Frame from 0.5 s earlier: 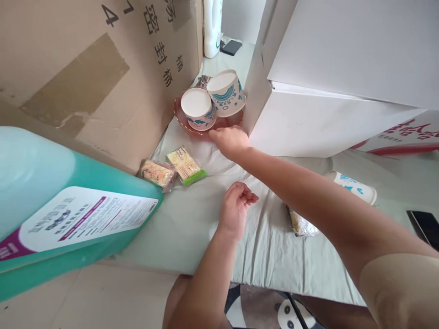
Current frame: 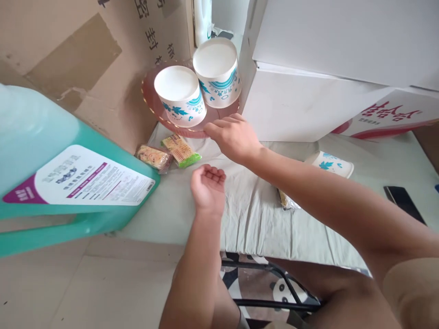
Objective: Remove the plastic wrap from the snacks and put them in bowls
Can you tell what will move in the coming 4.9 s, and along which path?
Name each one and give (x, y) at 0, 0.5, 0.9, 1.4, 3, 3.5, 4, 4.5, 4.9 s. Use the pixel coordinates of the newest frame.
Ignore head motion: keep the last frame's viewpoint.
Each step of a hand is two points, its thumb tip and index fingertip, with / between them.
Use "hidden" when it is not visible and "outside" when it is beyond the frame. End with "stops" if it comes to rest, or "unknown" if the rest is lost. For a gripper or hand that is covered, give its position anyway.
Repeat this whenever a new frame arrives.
pink ribbed plastic bowl: (189, 108) (249, 179) (251, 187) (258, 170) stops
large leaf-print paper cup: (217, 73) (265, 137) (266, 141) (396, 170) outside stops
empty leaf-print paper cup: (180, 95) (240, 173) (252, 179) (252, 179) (390, 203) outside outside outside outside
leaf-print paper cup with plastic scraps: (332, 166) (332, 166) (332, 166) (332, 166) (332, 166) (332, 166) (332, 166) (332, 166) (314, 164)
left hand: (205, 166)/(207, 170) (208, 170)/(203, 162) (229, 170)/(226, 162) unknown
right hand: (217, 132)/(207, 137) (273, 201)/(266, 207) (281, 162)/(266, 148) (379, 196)/(426, 161) unknown

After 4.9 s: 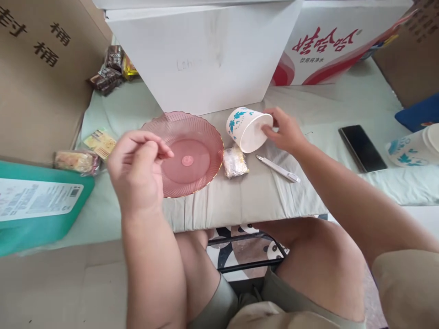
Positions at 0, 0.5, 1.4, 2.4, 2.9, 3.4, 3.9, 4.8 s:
leaf-print paper cup with plastic scraps: (249, 129) (280, 121) stops
white utility knife: (279, 168) (279, 168) (298, 161) (286, 170) (285, 167) (282, 176) (297, 165) (325, 159)
yellow and brown snack bundle with black band: (235, 162) (235, 162) (257, 155) (254, 166) (254, 160) (253, 159) (253, 162) (264, 174)
clear plastic wrap sheet: (235, 162) (235, 162) (260, 154) (259, 167) (259, 160) (259, 157) (259, 161) (276, 172)
right hand: (261, 131)/(261, 118) (289, 154)/(296, 145) (291, 159)/(289, 166) (275, 172)/(275, 176) (280, 172)/(265, 174) (267, 174)/(264, 190) (296, 171)/(294, 169) (297, 172)/(292, 176)

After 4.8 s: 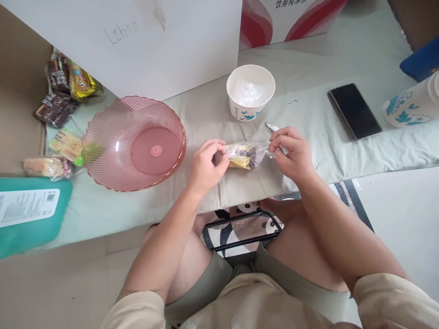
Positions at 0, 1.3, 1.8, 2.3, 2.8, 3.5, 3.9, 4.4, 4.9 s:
yellow and brown snack bundle with black band: (241, 156) (260, 156) (258, 159) (258, 159) (258, 159) (258, 159) (259, 165) (250, 171) (248, 178)
clear plastic wrap sheet: (248, 154) (255, 157) (255, 152) (244, 151) (253, 155) (254, 167) (263, 150) (240, 162) (240, 159)
left hand: (223, 156)/(224, 158) (230, 166)/(232, 161) (227, 141)/(226, 144) (219, 139)/(213, 121) (240, 167)/(236, 165) (217, 194)/(203, 200) (254, 156)/(255, 163) (231, 193)/(221, 210) (241, 149)/(246, 149)
right hand: (274, 151)/(268, 155) (293, 155)/(286, 155) (331, 110)/(316, 116) (280, 154)/(266, 137) (282, 167)/(279, 172) (296, 170)/(306, 179) (278, 161)/(265, 156) (259, 178)/(252, 154) (260, 181)/(254, 168)

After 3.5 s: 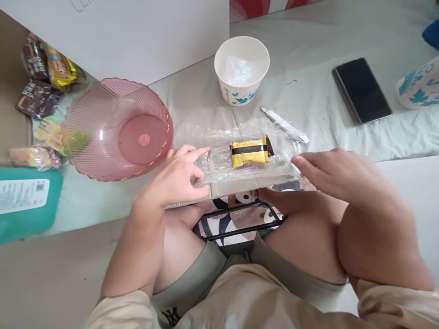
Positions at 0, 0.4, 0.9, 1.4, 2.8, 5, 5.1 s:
yellow and brown snack bundle with black band: (250, 152) (250, 153) (242, 161) (241, 167) (136, 138) stops
clear plastic wrap sheet: (244, 155) (246, 134) (228, 149) (229, 147) (223, 161) (249, 146) (250, 147)
left hand: (206, 184)/(192, 190) (235, 140)/(239, 148) (219, 182)/(207, 200) (230, 136)/(236, 136) (201, 143)/(214, 131) (205, 146)/(205, 154) (204, 147)/(205, 156)
right hand: (290, 158)/(301, 167) (268, 147)/(254, 142) (251, 167)/(244, 142) (252, 171)/(245, 157) (238, 178)/(230, 159) (298, 129)/(291, 135) (298, 129)/(292, 133)

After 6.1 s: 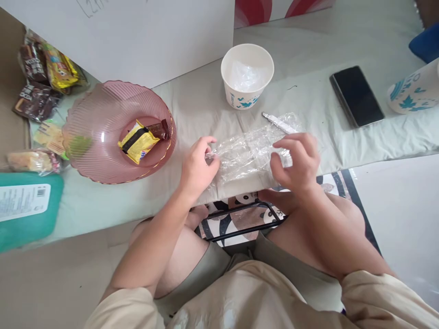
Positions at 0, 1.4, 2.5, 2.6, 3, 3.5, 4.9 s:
clear plastic wrap sheet: (250, 152) (279, 174) (249, 166) (248, 161) (243, 154) (238, 150) (246, 149)
left hand: (214, 158)/(217, 144) (251, 187)/(265, 167) (233, 182)/(233, 172) (236, 180)/(235, 174) (230, 158)/(229, 156) (217, 155)/(217, 140) (231, 154)/(233, 137)
right hand: (269, 157)/(271, 149) (289, 158)/(291, 165) (260, 176)/(257, 186) (260, 168)/(256, 181) (259, 153)/(263, 140) (251, 173)/(250, 167) (258, 153)/(256, 131)

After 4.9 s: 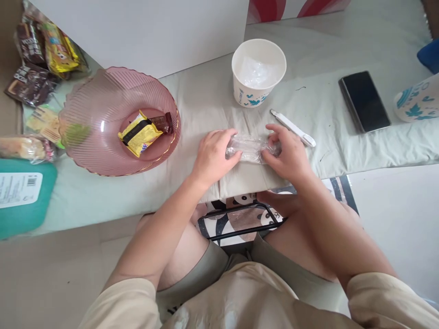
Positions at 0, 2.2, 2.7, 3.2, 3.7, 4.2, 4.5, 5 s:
plastic-wrapped yellow cartoon snack packs: (60, 50) (60, 50) (67, 50) (74, 50) (281, 102) (254, 130) (245, 134) (239, 129)
left hand: (235, 152)/(239, 135) (232, 154)/(241, 152) unknown

